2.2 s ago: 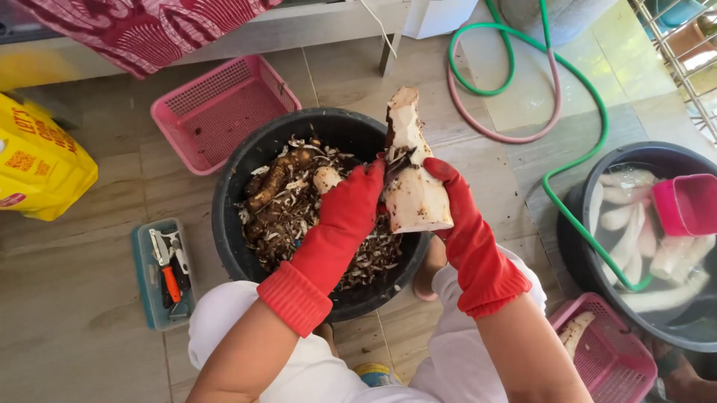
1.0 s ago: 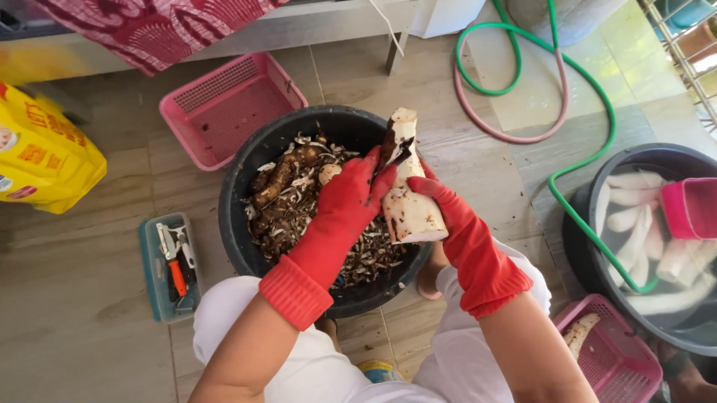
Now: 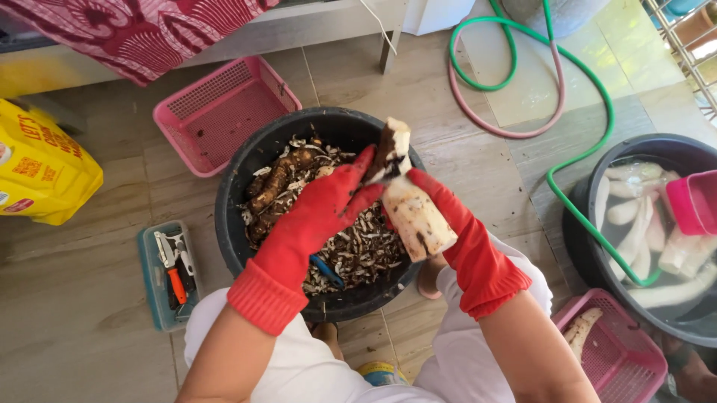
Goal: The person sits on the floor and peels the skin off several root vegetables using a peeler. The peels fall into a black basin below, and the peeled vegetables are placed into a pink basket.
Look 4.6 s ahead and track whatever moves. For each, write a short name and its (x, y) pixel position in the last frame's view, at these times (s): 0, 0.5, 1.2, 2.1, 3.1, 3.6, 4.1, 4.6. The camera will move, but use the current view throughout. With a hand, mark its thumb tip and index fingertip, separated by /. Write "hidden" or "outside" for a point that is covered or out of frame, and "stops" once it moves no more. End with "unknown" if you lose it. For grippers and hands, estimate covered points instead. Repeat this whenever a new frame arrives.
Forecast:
long tapered cassava root: (410, 199) (405, 211) (403, 219) (390, 226) (409, 206) (402, 205) (379, 226) (385, 234)
yellow-handled peeler: (375, 179) (376, 183) (375, 182) (361, 142) (374, 199) (353, 223) (339, 238) (369, 215)
left hand: (381, 192)/(376, 148) (380, 196)/(370, 149) (381, 195)/(375, 139) (366, 148)/(369, 131) (384, 201)/(381, 156) (376, 164)/(377, 158) (368, 183)/(346, 182) (374, 210)/(357, 182)
right hand: (411, 192)/(394, 180) (402, 193)/(379, 190) (395, 203)/(385, 187) (381, 208)/(374, 179) (414, 179)/(385, 204) (414, 185)/(382, 201) (376, 202)/(359, 210) (377, 223)/(373, 189)

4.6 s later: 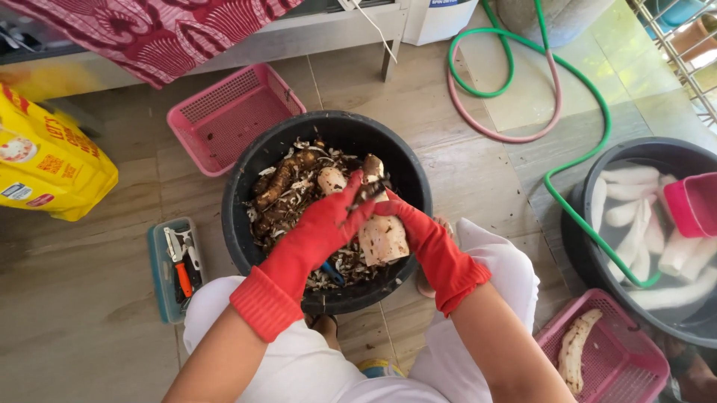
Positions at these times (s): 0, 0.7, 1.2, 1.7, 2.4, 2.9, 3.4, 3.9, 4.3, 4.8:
long tapered cassava root: (380, 218) (386, 220) (390, 233) (393, 245) (396, 235) (376, 219) (360, 231) (357, 233) (358, 238) (358, 244)
yellow-handled peeler: (364, 198) hidden hidden hidden (389, 251) (265, 198) (256, 239) stops
blue peeler: (333, 273) (333, 273) (333, 273) (333, 273) (333, 273) (333, 273) (333, 273) (312, 223) (344, 226) (336, 219)
left hand: (367, 189)/(353, 168) (377, 191)/(371, 170) (385, 227)/(374, 189) (370, 220)/(350, 182) (405, 264)/(377, 207) (268, 202)/(273, 177) (332, 250)/(321, 264) (320, 234)/(316, 239) (342, 240)/(341, 234) (331, 239)/(332, 241)
right hand: (372, 207)/(369, 177) (380, 221)/(370, 187) (382, 236)/(366, 196) (390, 240)/(370, 208) (401, 212)/(368, 213) (386, 200)/(358, 210) (344, 231)/(359, 213) (333, 242)/(346, 218) (341, 244)/(346, 221) (343, 253)/(344, 230)

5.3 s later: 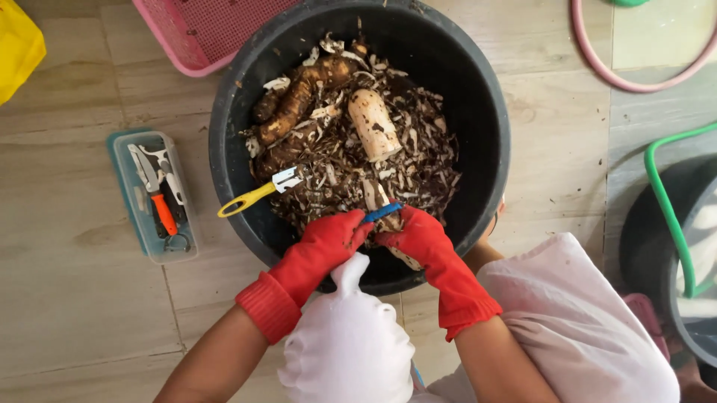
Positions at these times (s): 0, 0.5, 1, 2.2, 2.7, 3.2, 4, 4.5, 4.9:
long tapered cassava root: (387, 222) (380, 217) (384, 223) (406, 222) (404, 232) (405, 227) (412, 234) (416, 227) (418, 227)
blue peeler: (379, 214) (367, 195) (338, 168) (394, 202) (379, 176) (360, 167) (396, 195) stops
left hand: (368, 229)/(359, 228) (358, 209)/(350, 208) (338, 180)/(334, 188) (386, 218)/(380, 219) (371, 195)/(371, 189) (357, 185)/(360, 191) (384, 209)/(387, 227) (386, 206)/(394, 223) (396, 213)/(394, 212)
right hand: (376, 241)/(387, 202) (369, 246)/(383, 207) (367, 244)/(377, 207) (384, 234)/(393, 194) (380, 240)/(385, 193) (391, 221)/(398, 192) (415, 214)/(396, 221) (427, 195)/(401, 217) (432, 196)/(404, 217)

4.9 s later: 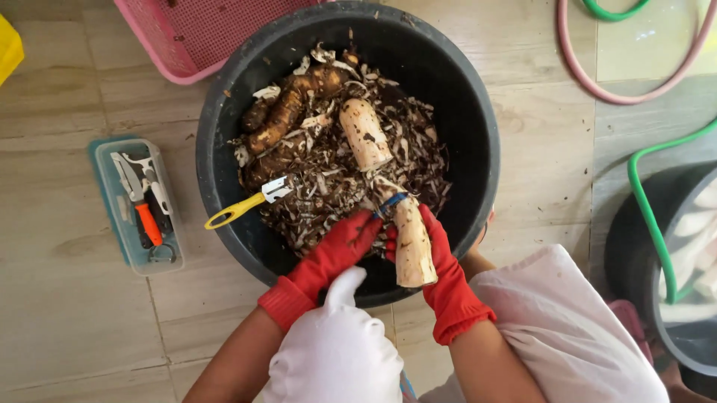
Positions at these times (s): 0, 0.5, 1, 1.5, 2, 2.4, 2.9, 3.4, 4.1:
long tapered cassava root: (410, 237) (409, 242) (400, 245) (402, 248) (394, 244) (395, 239) (403, 237) (403, 235) (392, 224)
blue peeler: (389, 204) (394, 207) (387, 209) (388, 215) (352, 185) (341, 177) (376, 201) (385, 217) (367, 213)
left hand: (388, 224)/(386, 223) (381, 223)/(382, 238) (380, 222)/(382, 232) (379, 228)/(372, 226) (350, 197)/(341, 202) (340, 185)/(339, 196) (372, 218)/(369, 214) (375, 221)/(379, 226) (367, 227)/(370, 208)
right hand: (423, 206)/(396, 227) (421, 212)/(393, 231) (399, 226)/(390, 219) (384, 244)/(387, 210) (374, 253)/(378, 201) (375, 250)/(380, 205) (415, 205)/(387, 227) (418, 203)/(390, 227) (376, 223)/(391, 194)

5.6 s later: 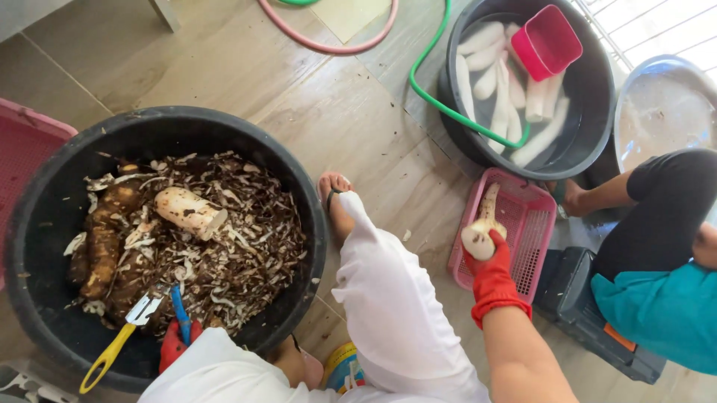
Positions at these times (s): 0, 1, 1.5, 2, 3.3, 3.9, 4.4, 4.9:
short thick cassava piece: (190, 213) (190, 213) (173, 214) (207, 250) (229, 241) (214, 245) (218, 241) (221, 244)
yellow-handled peeler: (121, 341) (121, 341) (121, 341) (121, 341) (141, 311) (99, 279) (128, 268) (152, 264)
blue peeler: (181, 313) (168, 322) (172, 318) (139, 289) (119, 257) stops
left hand: (196, 363)/(181, 356) (195, 328)/(182, 330) (196, 325)/(185, 321) (168, 299)/(159, 290) (136, 325)/(139, 323) (94, 287)/(70, 242) (163, 276)/(101, 221) (180, 272)/(131, 230)
right hand: (492, 226)/(481, 227) (232, 216)/(229, 187) (174, 247)/(175, 189) (191, 281)/(178, 247) (215, 287)/(212, 226) (196, 277)/(190, 220) (199, 270)/(193, 219) (204, 267)/(197, 224)

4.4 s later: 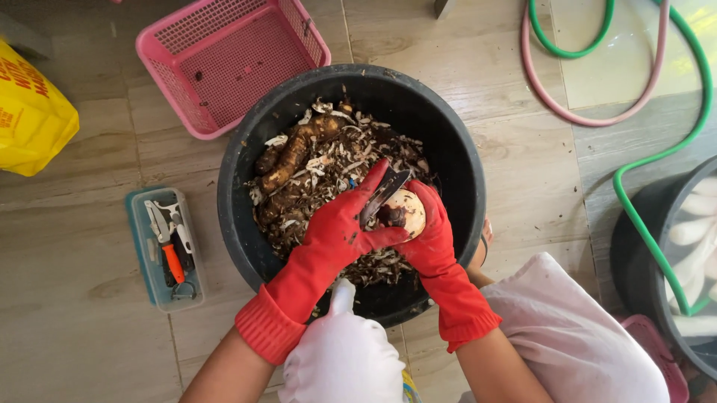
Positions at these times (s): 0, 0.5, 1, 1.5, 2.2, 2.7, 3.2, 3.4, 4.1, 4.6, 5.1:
short thick cassava piece: (403, 214) (400, 217) (390, 224) (379, 224) (377, 223) (374, 224) (373, 222) (374, 224) (397, 216) (405, 210) (406, 211)
yellow-handled peeler: (376, 201) (374, 205) (375, 201) (369, 204) (370, 207) (377, 217) (375, 207) (378, 219) (379, 206) (295, 222) (293, 225)
left hand: (411, 230)/(384, 152) (399, 229)/(379, 169) (394, 244)/(380, 169) (385, 233)/(371, 179) (386, 228)/(370, 184) (385, 226)/(384, 195) (382, 234)/(383, 184) (382, 231)/(387, 195) (395, 217)/(384, 184) (318, 217)/(310, 194) (335, 232)/(329, 220)
right hand: (383, 229)/(414, 188) (384, 228)/(410, 193) (379, 243)/(395, 202) (369, 242)/(384, 202) (367, 238)/(382, 208) (361, 240)/(380, 205) (361, 235)/(377, 204) (369, 236)/(379, 209) (377, 233)/(398, 193) (408, 199)/(421, 192) (422, 194)/(382, 200)

